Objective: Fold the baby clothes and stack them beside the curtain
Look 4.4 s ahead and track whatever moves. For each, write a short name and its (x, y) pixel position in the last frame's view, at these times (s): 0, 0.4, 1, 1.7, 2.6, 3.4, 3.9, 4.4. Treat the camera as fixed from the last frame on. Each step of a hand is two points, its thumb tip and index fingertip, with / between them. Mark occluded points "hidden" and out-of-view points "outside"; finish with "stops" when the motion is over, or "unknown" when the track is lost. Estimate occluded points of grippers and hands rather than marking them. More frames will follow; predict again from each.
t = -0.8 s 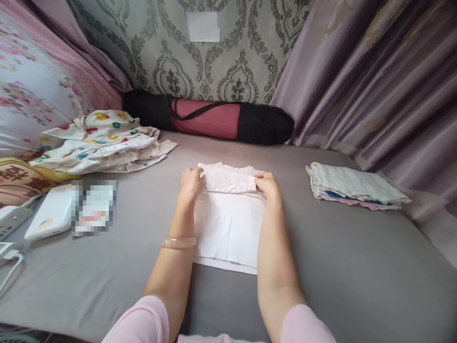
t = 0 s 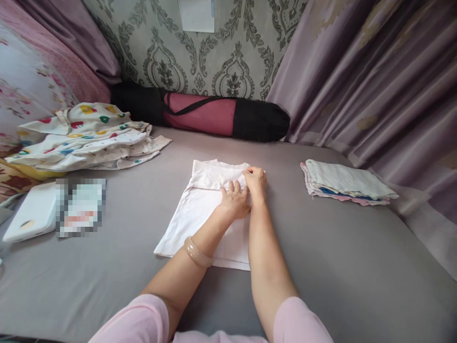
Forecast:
white baby shirt: (213, 213) (216, 214) (222, 215) (224, 215) (226, 213) (226, 210) (224, 209) (222, 210)
left hand: (250, 207)/(246, 186) (234, 186)/(235, 183) (195, 185)/(194, 184) (195, 186)/(192, 184) (194, 165)/(200, 159) (208, 172)/(204, 165) (208, 173)/(202, 165) (198, 180)/(195, 169)
right hand: (245, 172)/(245, 171) (245, 173)/(245, 173) (238, 172)/(236, 171) (195, 160)/(198, 162) (211, 161)/(206, 158) (217, 180)/(224, 169) (243, 185)/(248, 174) (248, 191)/(248, 178)

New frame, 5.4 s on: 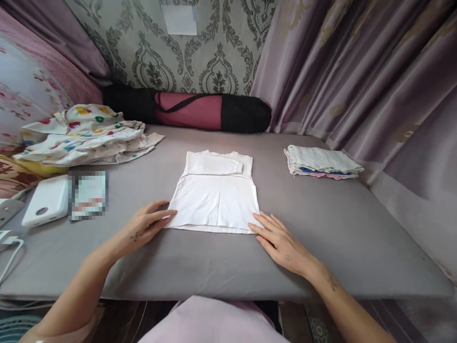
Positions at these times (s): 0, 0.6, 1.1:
right hand: (261, 237)/(248, 226) (269, 231)/(254, 227) (267, 222)/(261, 222)

